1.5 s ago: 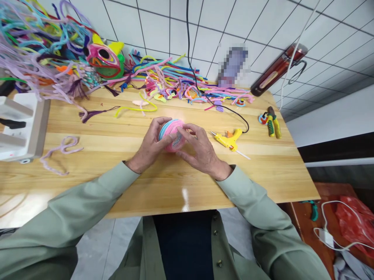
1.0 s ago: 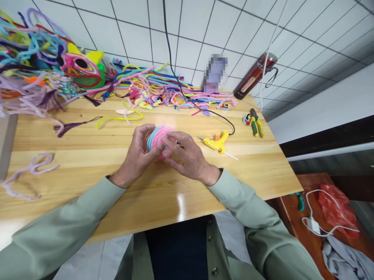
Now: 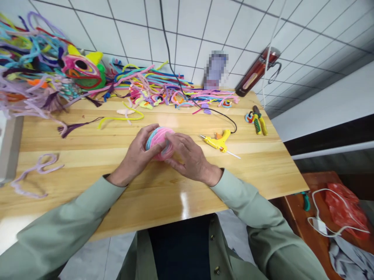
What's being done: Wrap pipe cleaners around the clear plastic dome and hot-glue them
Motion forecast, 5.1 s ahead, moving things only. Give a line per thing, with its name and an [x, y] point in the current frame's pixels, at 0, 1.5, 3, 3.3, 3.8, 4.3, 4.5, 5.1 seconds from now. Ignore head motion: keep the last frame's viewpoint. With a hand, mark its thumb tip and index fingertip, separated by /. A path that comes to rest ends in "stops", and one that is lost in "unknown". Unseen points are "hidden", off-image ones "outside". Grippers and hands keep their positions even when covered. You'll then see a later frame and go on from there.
left hand: [166, 141]/[159, 126] [167, 148]/[161, 123] [166, 151]/[163, 125] [166, 150]/[168, 129] [166, 149]/[167, 127] [168, 151]/[169, 129] [168, 150]/[172, 131] [166, 148]/[167, 133]
right hand: [165, 159]/[166, 133] [168, 155]/[160, 134] [167, 151]/[167, 127] [166, 152]/[168, 125] [166, 151]/[171, 122] [167, 152]/[171, 124] [167, 152]/[171, 123] [187, 141]/[184, 122]

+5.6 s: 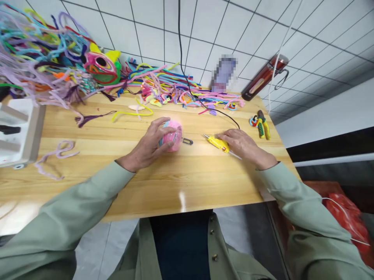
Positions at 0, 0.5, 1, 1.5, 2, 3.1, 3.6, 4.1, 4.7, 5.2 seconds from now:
yellow hot glue gun: [219, 143] [224, 113] [204, 126] [203, 128] [203, 128] [203, 128] [213, 129] [216, 140] [219, 138] [219, 138]
left hand: [172, 142]/[176, 130] [169, 140]/[171, 127] [162, 130]/[166, 122] [163, 131]/[168, 124] [164, 132]/[169, 125] [165, 132]/[169, 125] [162, 130]/[166, 121] [165, 133]/[166, 122] [168, 142]/[170, 127] [169, 146]/[172, 131]
right hand: [224, 141]/[214, 137] [213, 126]/[209, 123] [200, 137]/[198, 138] [197, 137]/[197, 141] [196, 136]/[200, 143] [197, 136]/[201, 144] [210, 135]/[207, 128] [225, 140]/[216, 130] [179, 148]/[172, 131] [176, 149]/[170, 137]

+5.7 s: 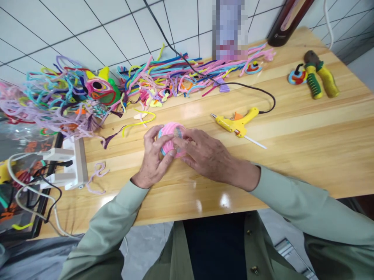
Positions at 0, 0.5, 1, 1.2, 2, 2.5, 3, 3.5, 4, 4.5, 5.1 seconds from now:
clear plastic dome wrapped in pink and blue pipe cleaners: [172, 140] [172, 141] [172, 141] [172, 141] [167, 139] [166, 143] [165, 142] [166, 141] [166, 141] [165, 142] [173, 156]
pink pipe cleaner: hidden hidden hidden hidden hidden hidden hidden hidden hidden [220, 24] [212, 133]
left hand: [173, 152]/[173, 135] [173, 151]/[172, 136] [174, 150]/[174, 135] [174, 150]/[175, 135] [171, 148]/[167, 133] [169, 153]/[168, 139] [165, 148]/[167, 138] [165, 150]/[167, 135] [165, 150]/[167, 136] [164, 149]/[166, 136] [170, 162]/[173, 147]
right hand: [181, 153]/[171, 142] [182, 155]/[172, 139] [181, 154]/[172, 139] [182, 153]/[173, 136] [204, 141]/[202, 138] [197, 142]/[193, 137] [269, 59]/[282, 66] [259, 51]/[252, 51] [232, 65]/[229, 69] [241, 12]/[234, 23] [229, 139]/[210, 134]

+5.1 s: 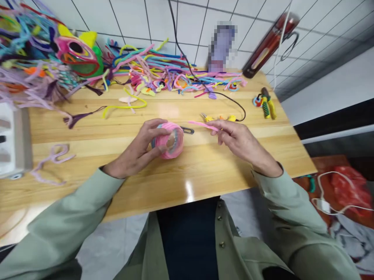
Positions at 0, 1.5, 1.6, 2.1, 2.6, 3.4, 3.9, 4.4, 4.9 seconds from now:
pink pipe cleaner: [206, 126] [222, 142] [222, 142] [222, 141] [222, 141] [221, 143] [222, 143] [220, 140] [217, 138]
left hand: [165, 147]/[171, 133] [167, 151]/[172, 135] [167, 151]/[172, 136] [170, 152]/[175, 137] [169, 153]/[176, 137] [169, 154]/[177, 140] [168, 154]/[177, 140] [168, 153]/[177, 141] [164, 150]/[170, 134]
right hand: [218, 133]/[204, 127] [178, 135]/[177, 138] [177, 136]/[176, 139] [179, 134]/[180, 138] [178, 135]/[181, 138] [185, 138]/[183, 138] [183, 137]/[182, 138] [182, 135]/[179, 137] [169, 128]/[166, 131]

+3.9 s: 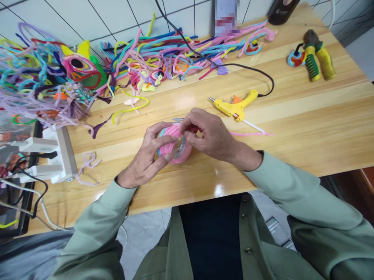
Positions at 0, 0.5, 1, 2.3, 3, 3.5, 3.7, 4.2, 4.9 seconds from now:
clear plastic dome wrapped in pink and blue pipe cleaners: [175, 143] [176, 143] [170, 140] [173, 145] [171, 147] [168, 146] [169, 145] [165, 143] [168, 138]
small black thread snips: [179, 120] [179, 120] [179, 120] [179, 120] [175, 123] [226, 151] [218, 164] [174, 149] [167, 124]
pink pipe cleaner: [234, 134] [233, 130] [229, 127] [221, 132] [204, 135] [208, 132] [207, 131] [195, 115] [183, 100]
left hand: [171, 154]/[178, 138] [171, 153]/[178, 139] [168, 149]/[170, 133] [168, 152]/[178, 141] [170, 156]/[181, 145] [168, 154]/[178, 138] [169, 154]/[177, 140] [167, 156]/[172, 145] [170, 149]/[176, 137]
right hand: [186, 133]/[183, 134] [184, 131]/[180, 134] [168, 126]/[167, 129] [258, 99]/[254, 97] [186, 120]/[182, 119] [228, 147]/[231, 123] [219, 151]/[220, 125] [200, 129]/[201, 103] [184, 120]/[183, 113]

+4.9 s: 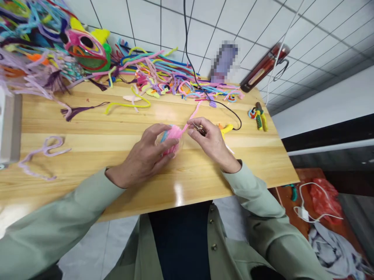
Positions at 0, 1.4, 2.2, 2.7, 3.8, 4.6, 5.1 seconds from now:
small black thread snips: [199, 128] [196, 143] stops
right hand: [187, 130]/[186, 124] [184, 145]/[181, 141] stops

